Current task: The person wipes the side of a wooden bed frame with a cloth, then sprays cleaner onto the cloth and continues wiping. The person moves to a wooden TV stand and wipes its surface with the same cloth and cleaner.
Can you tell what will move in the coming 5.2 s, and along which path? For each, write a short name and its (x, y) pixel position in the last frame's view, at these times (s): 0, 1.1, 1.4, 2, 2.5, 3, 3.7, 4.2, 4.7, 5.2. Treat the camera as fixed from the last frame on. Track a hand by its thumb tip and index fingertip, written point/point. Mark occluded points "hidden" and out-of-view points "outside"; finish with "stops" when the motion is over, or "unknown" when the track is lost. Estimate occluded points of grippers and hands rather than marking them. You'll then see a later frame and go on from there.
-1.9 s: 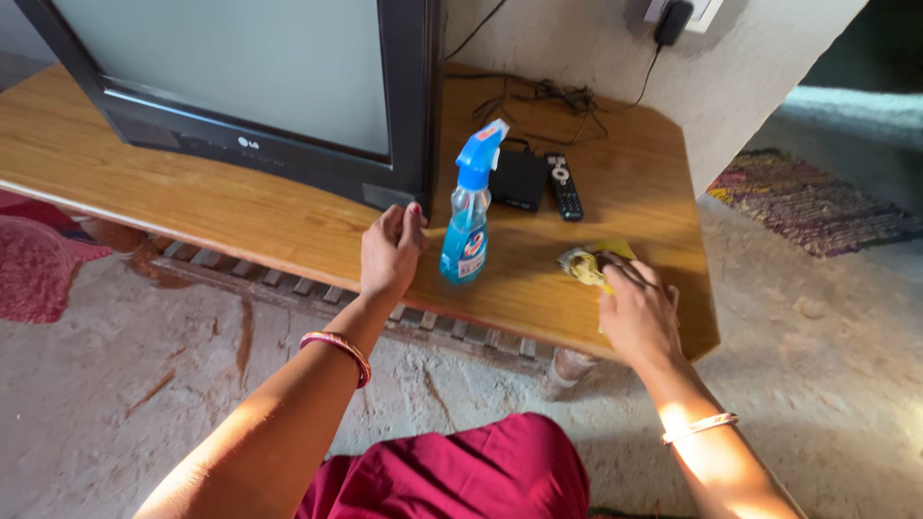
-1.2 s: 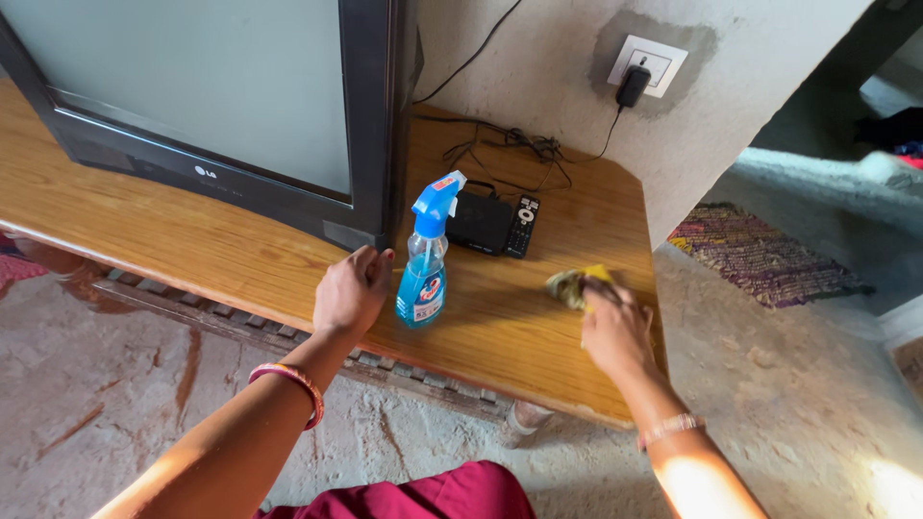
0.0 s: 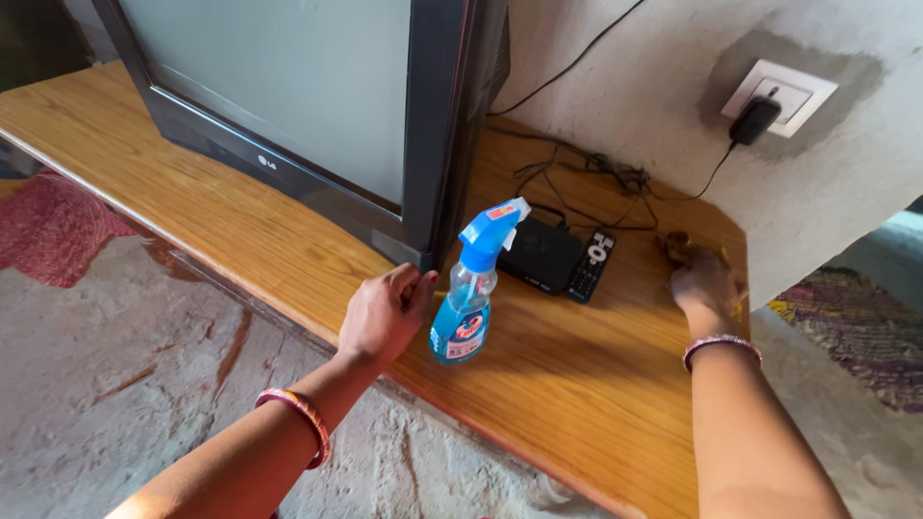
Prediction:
yellow cleaning cloth: (689, 252) (654, 399) (613, 502) outside outside (406, 463) (336, 304) (320, 266) (258, 243) (289, 254)
left hand: (434, 276)/(408, 297) (433, 330)/(409, 356) (453, 373)/(433, 385) (499, 380)/(478, 397) (480, 383)/(460, 398) (395, 308)/(406, 328) (371, 380)/(393, 311) (368, 300)/(374, 259) (299, 273)/(304, 235) (301, 289)/(329, 271)
right hand: (684, 265)/(685, 244) (628, 430)/(639, 408) outside outside outside (414, 480)/(435, 470) (484, 420)/(478, 400) (528, 377)/(531, 345) (516, 381)/(523, 352) (530, 393)/(535, 368)

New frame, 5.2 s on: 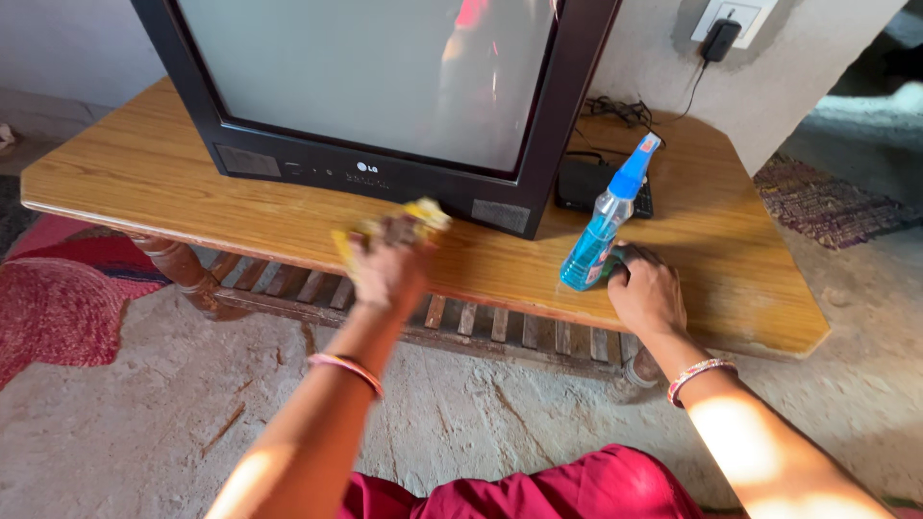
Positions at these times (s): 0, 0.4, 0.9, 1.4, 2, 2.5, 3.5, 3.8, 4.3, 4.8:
yellow cleaning cloth: (389, 235) (427, 249) (364, 215) (431, 231) (446, 252) (472, 264) (427, 261) (447, 253) (487, 257) (571, 233)
blue spray bottle: (607, 221) (607, 221) (607, 221) (607, 221) (607, 221) (607, 221) (607, 221) (613, 200) (452, 161) (386, 200)
left hand: (412, 257)/(422, 240) (466, 268)/(455, 237) (401, 219)/(387, 192) (443, 255)/(449, 252) (483, 268)/(470, 242) (484, 289)/(469, 256) (569, 234)/(545, 179) (616, 224)/(588, 170) (463, 168)/(446, 158) (410, 199)/(392, 186)
right hand: (622, 268)/(616, 251) (622, 269)/(616, 251) (626, 260)/(622, 241) (635, 265)/(630, 244) (617, 264)/(614, 246) (642, 271)/(629, 267) (448, 297)/(430, 254) (446, 294)/(428, 253) (499, 281)/(492, 257) (570, 247)/(585, 242)

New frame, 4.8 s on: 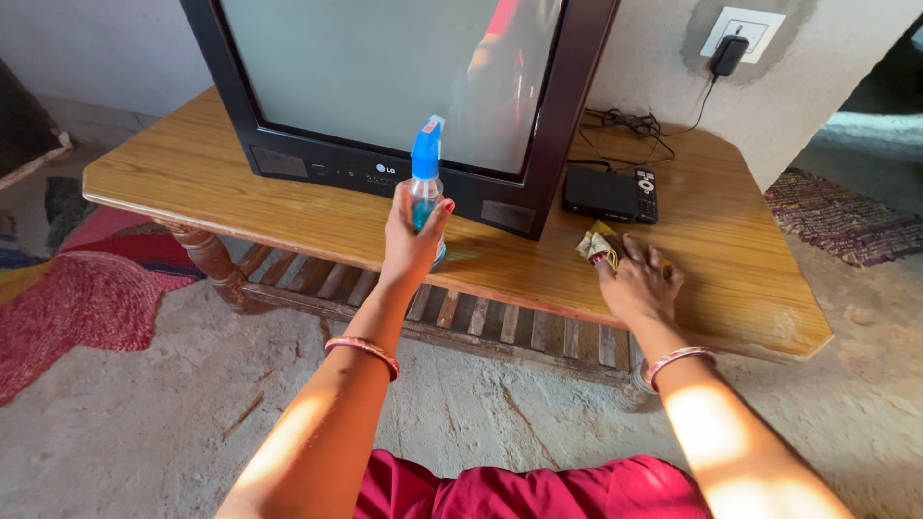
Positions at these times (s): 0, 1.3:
yellow cleaning cloth: (601, 247) (701, 258)
blue spray bottle: (425, 198) (451, 189)
left hand: (447, 203)/(430, 190) (465, 203)/(448, 187)
right hand: (600, 260)/(616, 257) (706, 275)/(727, 252)

